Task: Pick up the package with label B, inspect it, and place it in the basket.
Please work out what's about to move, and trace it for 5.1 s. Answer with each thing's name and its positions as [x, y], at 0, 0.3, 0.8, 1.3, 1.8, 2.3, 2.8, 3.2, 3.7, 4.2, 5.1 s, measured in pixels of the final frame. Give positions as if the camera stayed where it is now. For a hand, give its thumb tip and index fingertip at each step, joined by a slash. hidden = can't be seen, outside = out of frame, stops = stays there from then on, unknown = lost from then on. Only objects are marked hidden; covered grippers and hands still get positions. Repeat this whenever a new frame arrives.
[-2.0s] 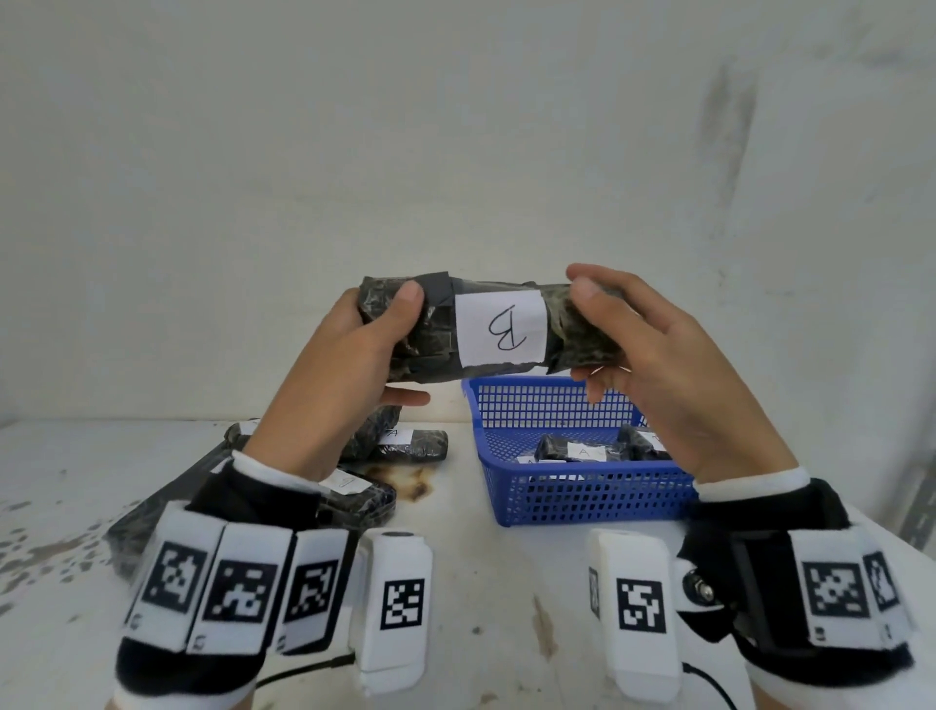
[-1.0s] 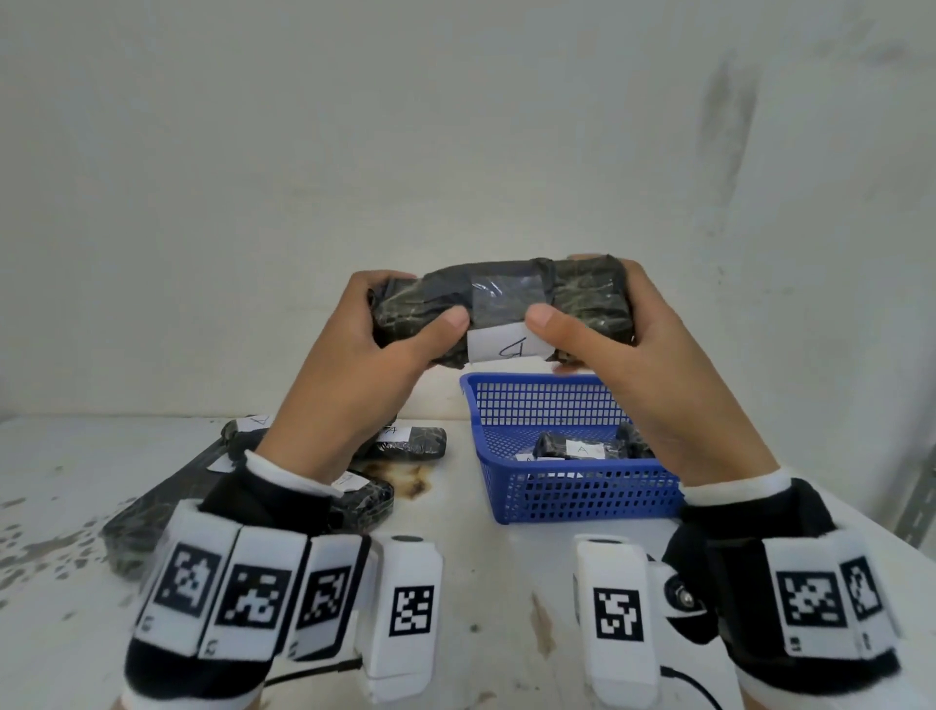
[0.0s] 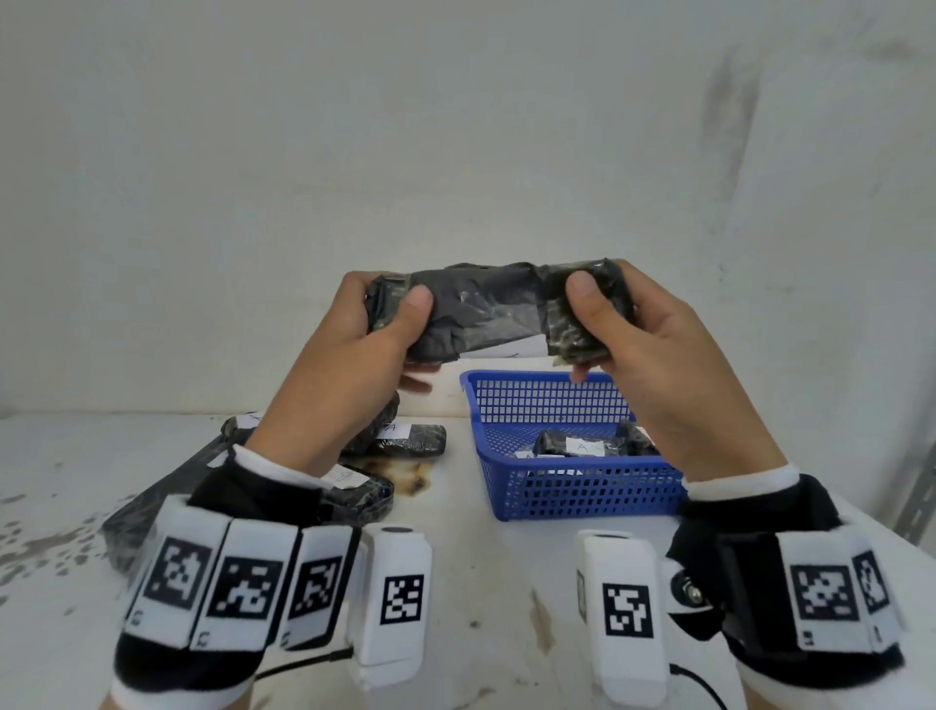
long dark wrapped package labeled B: [500, 312] [505, 317] [493, 307] [501, 304] [506, 314] [499, 317] [495, 318] [484, 324] [494, 317] [499, 321] [490, 314]
left hand: [429, 275]/[422, 288] [428, 278]/[432, 297] [466, 276]/[422, 286] [445, 297]/[399, 236] [453, 293]/[432, 288] [495, 315]/[428, 283] [436, 262]/[420, 285] [439, 277]/[418, 282] [428, 277]/[430, 303] [436, 282]/[428, 291] [456, 305]/[396, 268]
right hand: [571, 276]/[546, 290] [561, 278]/[551, 304] [549, 289]/[592, 212] [567, 290]/[567, 255] [568, 276]/[571, 262] [519, 325]/[564, 264] [539, 279]/[559, 274] [560, 275]/[542, 261] [562, 286]/[564, 266] [560, 285]/[563, 277] [517, 311]/[567, 235]

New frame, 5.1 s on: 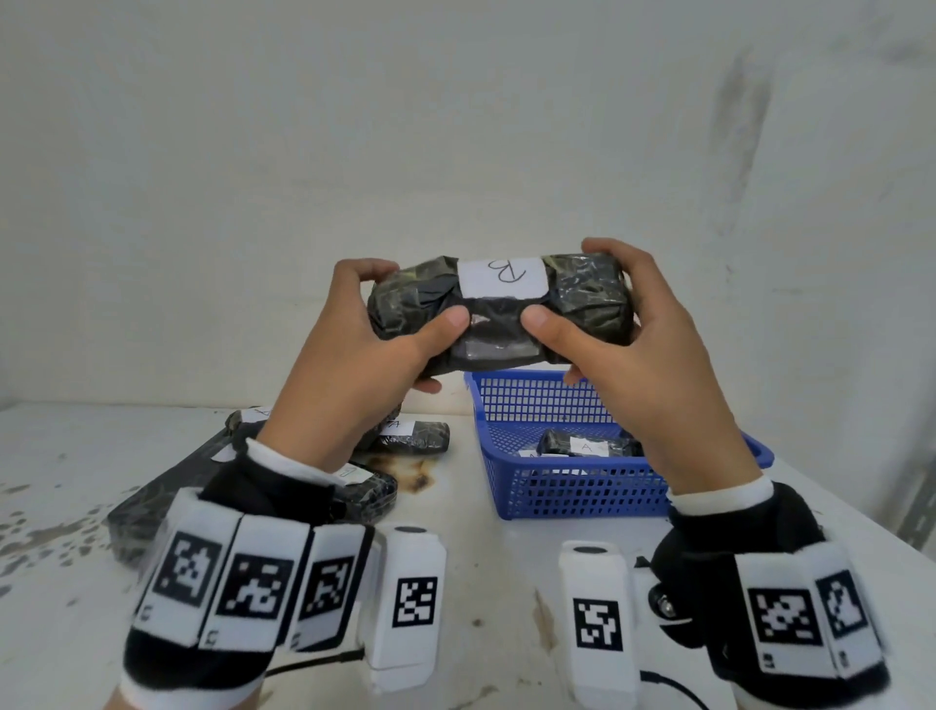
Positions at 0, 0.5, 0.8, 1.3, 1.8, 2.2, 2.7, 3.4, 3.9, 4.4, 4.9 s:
long dark wrapped package labeled B: [500, 310] [496, 310] [508, 313] [507, 320] [510, 319] [495, 317] [492, 320] [489, 347] [492, 333] [492, 314] [488, 313]
left hand: [466, 301]/[406, 263] [453, 284]/[417, 260] [445, 278]/[433, 275] [480, 287]/[434, 285] [467, 267]/[427, 292] [442, 268]/[405, 277] [455, 263]/[414, 240] [484, 277]/[460, 263] [505, 322]/[482, 271] [480, 292]/[492, 268] [467, 310]/[452, 280]
right hand: [528, 308]/[579, 233] [582, 272]/[558, 259] [584, 259]/[565, 263] [532, 288]/[567, 281] [545, 279]/[562, 263] [575, 273]/[556, 247] [551, 310]/[536, 296] [512, 323]/[488, 276] [521, 301]/[499, 263] [516, 318]/[503, 286] [510, 327]/[512, 280]

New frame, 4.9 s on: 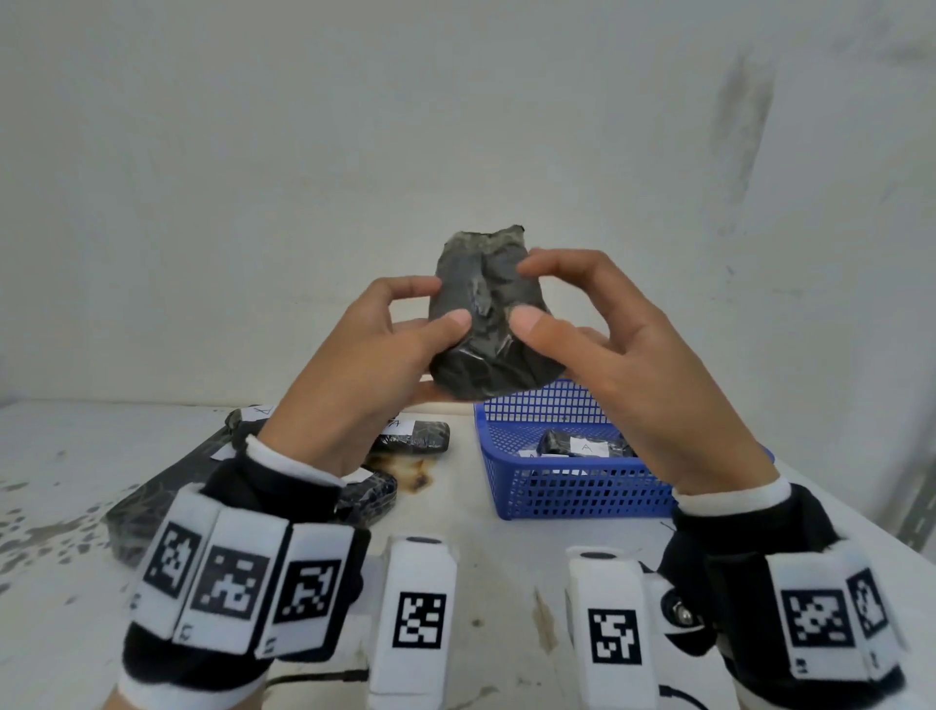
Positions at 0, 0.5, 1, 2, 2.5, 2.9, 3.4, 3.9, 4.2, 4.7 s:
long dark wrapped package labeled B: [490, 313] [508, 294] [491, 326] [507, 372] [502, 338] [507, 329] [502, 316] [500, 295] [503, 304] [492, 333]
left hand: [469, 310]/[453, 279] [491, 313]/[486, 287] [476, 302]/[483, 293] [485, 273]/[511, 299] [495, 287]/[523, 282] [504, 291]/[527, 299] [501, 315]/[471, 286] [487, 307]/[468, 263] [480, 294]/[481, 272] [486, 298]/[480, 285]
right hand: [512, 327]/[515, 280] [512, 328]/[529, 263] [497, 326]/[499, 299] [515, 311]/[511, 282] [512, 307]/[509, 272] [522, 290]/[511, 277] [505, 320]/[535, 232] [503, 319]/[511, 267] [512, 300]/[507, 274] [506, 308]/[503, 262]

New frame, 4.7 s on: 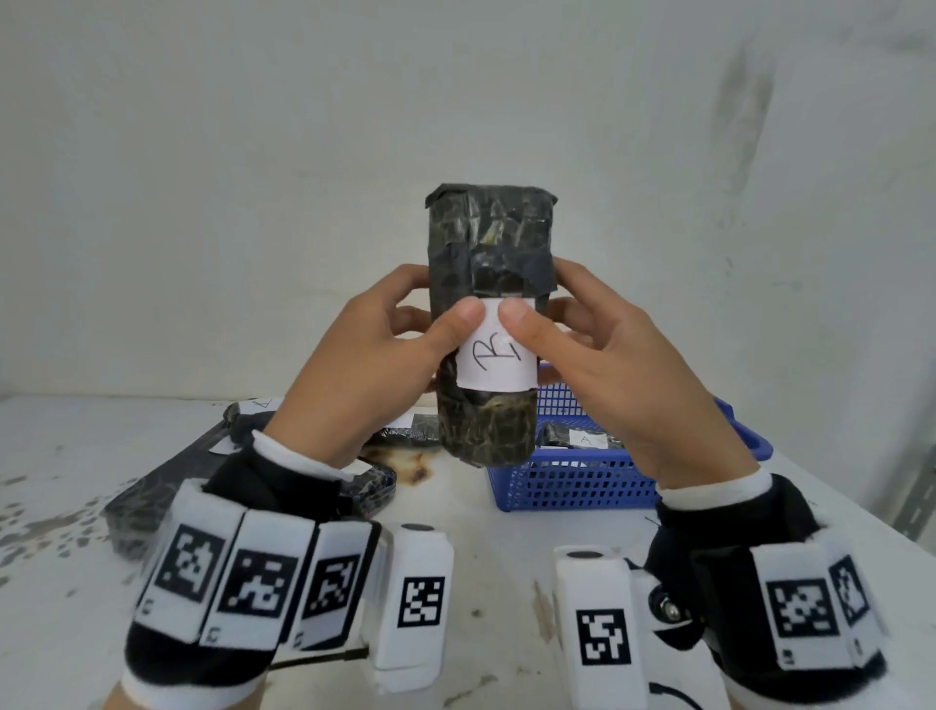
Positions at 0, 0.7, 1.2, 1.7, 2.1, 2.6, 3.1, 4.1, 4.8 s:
long dark wrapped package labeled B: [490, 324] [489, 353] [484, 357] [480, 363] [510, 294] [484, 284] [500, 288] [548, 304] [604, 351]
left hand: [484, 288]/[478, 275] [482, 290]/[499, 297] [485, 265]/[496, 272] [462, 262]/[507, 293] [462, 273]/[401, 271] [440, 260]/[397, 246] [476, 282]/[407, 243] [497, 317]/[432, 250] [484, 383]/[445, 375]
right hand: [504, 298]/[501, 252] [513, 289]/[504, 268] [510, 287]/[491, 265] [487, 315]/[482, 296] [599, 282]/[591, 203] [557, 276]/[575, 229] [527, 299]/[586, 223] [616, 294]/[625, 244] [631, 349]/[645, 348]

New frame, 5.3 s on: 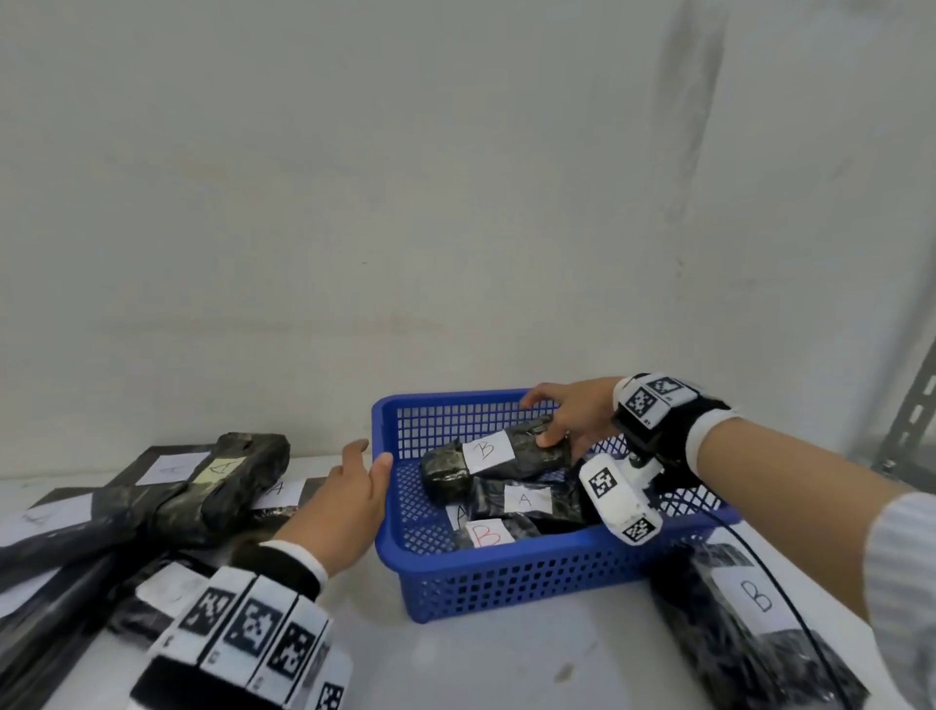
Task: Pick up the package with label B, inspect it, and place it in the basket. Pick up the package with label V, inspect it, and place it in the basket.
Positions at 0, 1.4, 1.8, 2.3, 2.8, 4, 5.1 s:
long dark wrapped package labeled B: [494, 457] [467, 506] stops
small dark package with red A/V label: [58, 534] [58, 534] [58, 534] [86, 496] [179, 501] [112, 638] [143, 568]
left hand: [383, 458]/[367, 448] [347, 471]/[336, 490] [84, 524]/[42, 483] [93, 540]/[83, 476] [153, 540]/[183, 404] [69, 549]/[152, 493] [129, 532]/[154, 512]
right hand: [545, 445]/[524, 424] [523, 460]/[515, 457] [488, 482]/[484, 489] [435, 477]/[427, 461] [240, 506]/[225, 383] [191, 611]/[182, 488] [177, 578]/[206, 450]

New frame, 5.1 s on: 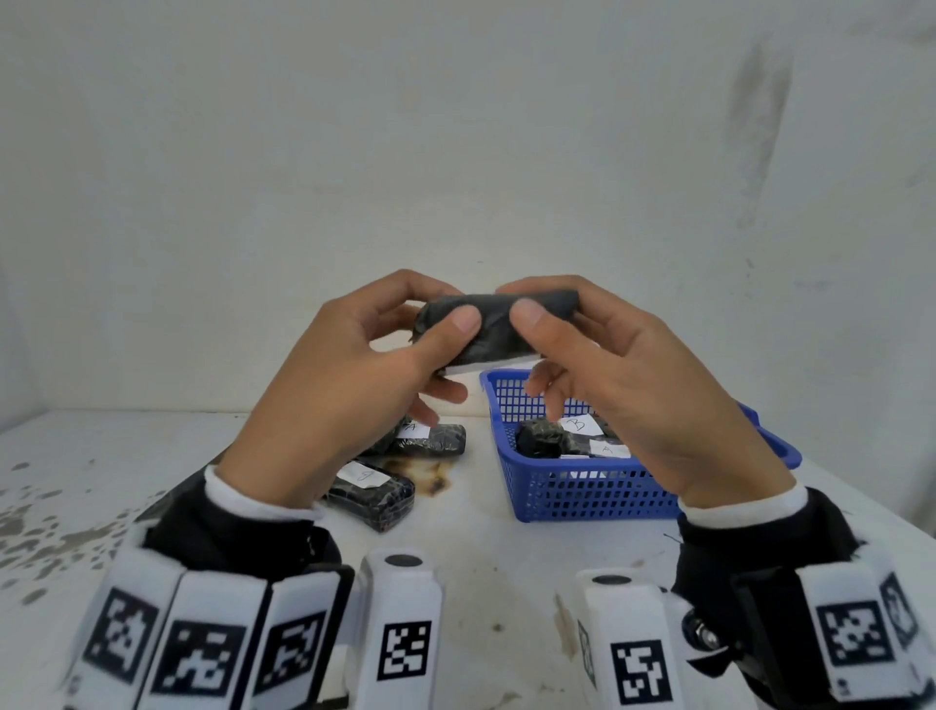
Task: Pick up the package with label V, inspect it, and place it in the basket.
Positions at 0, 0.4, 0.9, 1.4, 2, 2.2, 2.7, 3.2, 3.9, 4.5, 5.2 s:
left hand: [489, 317]/[484, 321] [507, 332]/[487, 275] [486, 323]/[493, 299] [477, 309]/[473, 298] [479, 297]/[487, 317] [515, 304]/[497, 303] [471, 312]/[470, 303] [468, 304]/[465, 283] [528, 327]/[489, 296] [514, 312]/[518, 273] [479, 289]/[507, 305]
right hand: [530, 312]/[494, 304] [511, 340]/[513, 276] [514, 335]/[494, 294] [517, 303]/[502, 275] [527, 310]/[505, 303] [523, 327]/[499, 312] [510, 341]/[504, 282] [519, 316]/[510, 264] [539, 302]/[530, 306] [526, 307]/[508, 303] [508, 314]/[490, 303]

